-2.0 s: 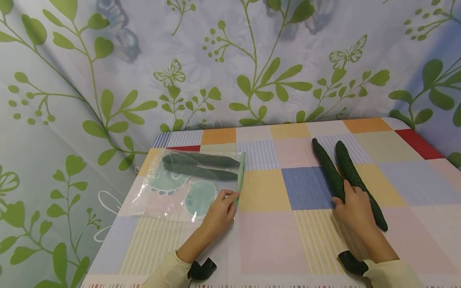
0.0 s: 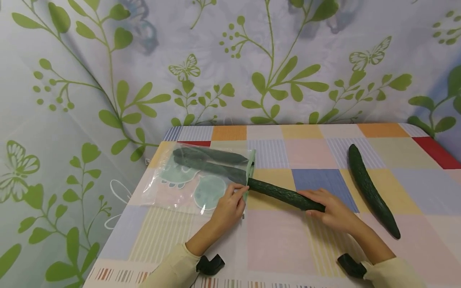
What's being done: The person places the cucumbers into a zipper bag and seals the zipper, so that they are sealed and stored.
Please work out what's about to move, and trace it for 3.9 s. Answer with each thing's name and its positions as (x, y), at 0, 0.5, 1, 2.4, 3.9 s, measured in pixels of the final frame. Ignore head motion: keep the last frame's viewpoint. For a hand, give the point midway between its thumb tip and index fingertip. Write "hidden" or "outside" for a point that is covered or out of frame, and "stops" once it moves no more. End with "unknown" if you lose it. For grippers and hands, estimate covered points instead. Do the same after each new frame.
dark green cucumber: (284, 195) (263, 187) (246, 183) (224, 179) (235, 182)
right hand: (304, 202) (287, 194) (274, 189) (253, 187) (272, 195)

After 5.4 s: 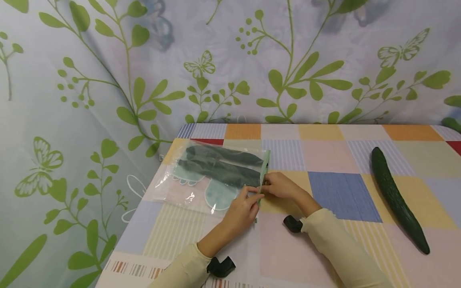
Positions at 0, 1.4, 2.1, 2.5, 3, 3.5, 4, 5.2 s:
curved dark green cucumber: (395, 201) (395, 201) (397, 193) (394, 189) (361, 187) (323, 196) (305, 193) (223, 183)
right hand: (265, 188) (332, 198) (406, 204) (405, 201) (380, 201) (353, 208) (332, 201) (266, 182)

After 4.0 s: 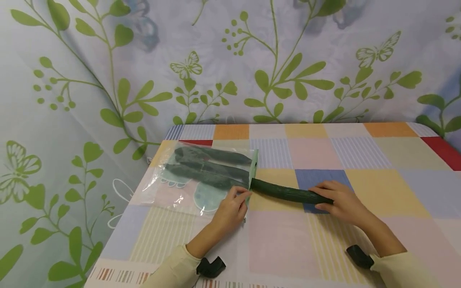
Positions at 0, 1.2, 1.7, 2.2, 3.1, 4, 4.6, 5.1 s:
curved dark green cucumber: (290, 194) (209, 184) (210, 184) (220, 185) (206, 187) (198, 188) stops
right hand: (316, 200) (253, 183) (254, 186) (274, 187) (255, 184) (256, 180) (260, 171) (260, 174)

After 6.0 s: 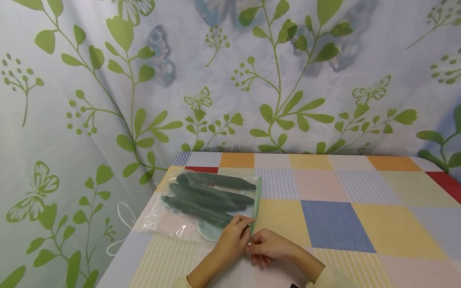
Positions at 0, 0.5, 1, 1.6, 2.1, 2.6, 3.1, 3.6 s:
left hand: (255, 226) (248, 251) (263, 253) (259, 251) stops
right hand: (253, 256) (254, 252) (257, 251) (257, 246) (259, 227) (261, 207) (262, 196) (263, 191)

